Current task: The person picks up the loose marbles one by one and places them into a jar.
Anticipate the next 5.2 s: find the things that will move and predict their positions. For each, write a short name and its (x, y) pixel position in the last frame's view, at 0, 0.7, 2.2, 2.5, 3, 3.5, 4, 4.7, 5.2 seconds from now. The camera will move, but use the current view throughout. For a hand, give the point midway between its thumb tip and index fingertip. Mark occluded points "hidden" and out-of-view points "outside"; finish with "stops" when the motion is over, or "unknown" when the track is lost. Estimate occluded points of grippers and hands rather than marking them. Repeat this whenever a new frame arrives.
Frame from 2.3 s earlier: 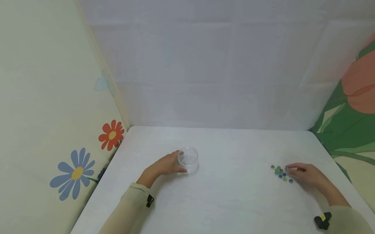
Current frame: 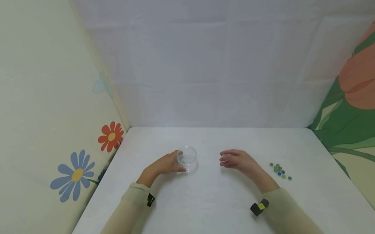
green glass marble: (221, 153) (208, 152) hidden (184, 157) stops
right hand: (216, 156) (203, 155) (184, 152) (189, 151) (201, 149) (220, 150) (236, 154) (262, 159) (276, 165)

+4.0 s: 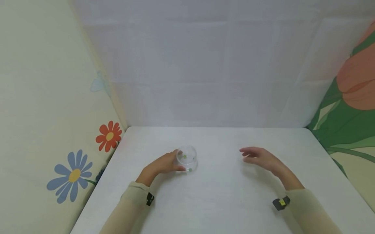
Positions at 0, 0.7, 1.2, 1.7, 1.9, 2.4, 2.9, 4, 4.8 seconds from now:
blue-gray glass marble: (288, 177) (288, 177) (288, 177) (288, 177) (288, 177) (288, 177) (287, 175) (265, 159) (246, 156)
right hand: (235, 154) (261, 159) (276, 164) (278, 169) (278, 172) (280, 174) (281, 175) (259, 160) (240, 155)

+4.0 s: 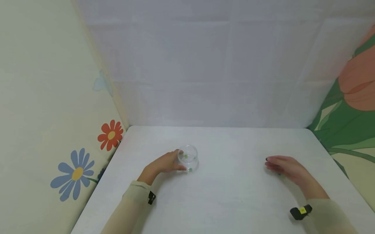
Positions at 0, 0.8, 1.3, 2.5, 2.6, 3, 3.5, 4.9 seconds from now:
blue-gray glass marble: (267, 159) (247, 155) (237, 153) (214, 149) (212, 149) (206, 148) (196, 148) (196, 161)
right hand: (260, 160) (241, 155) (232, 153) (208, 151) (206, 151) (200, 149) (190, 148) (196, 150)

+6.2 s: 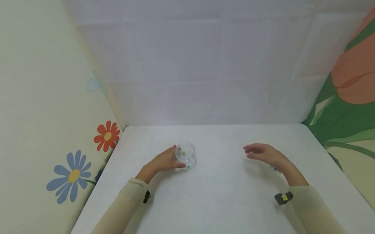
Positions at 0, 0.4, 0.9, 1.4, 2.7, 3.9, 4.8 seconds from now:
dark blue glass marble: (279, 167) (279, 167) (279, 167) (279, 167) (279, 167) (266, 155) (246, 151)
right hand: (238, 151) (254, 155) (268, 159) (275, 165) (275, 167) (261, 156) (240, 153)

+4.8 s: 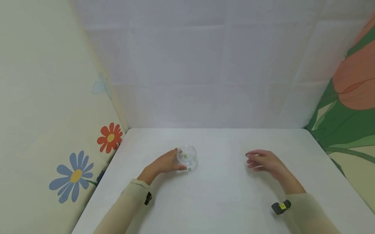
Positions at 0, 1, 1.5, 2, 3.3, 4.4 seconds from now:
dark blue glass marble: (247, 155) (226, 151) (217, 150) (210, 150) (199, 150) (188, 157)
right hand: (241, 156) (220, 153) (211, 152) (204, 151) (192, 150) (186, 150)

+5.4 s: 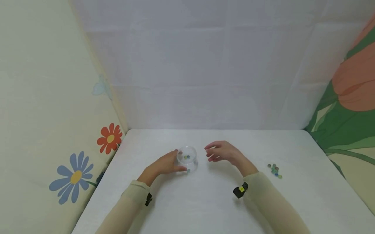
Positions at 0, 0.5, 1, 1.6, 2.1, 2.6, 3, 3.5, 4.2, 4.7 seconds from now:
right hand: (200, 150) (213, 153) (230, 156) (249, 161) (264, 165) (273, 168) (276, 171) (276, 173) (273, 176) (274, 177)

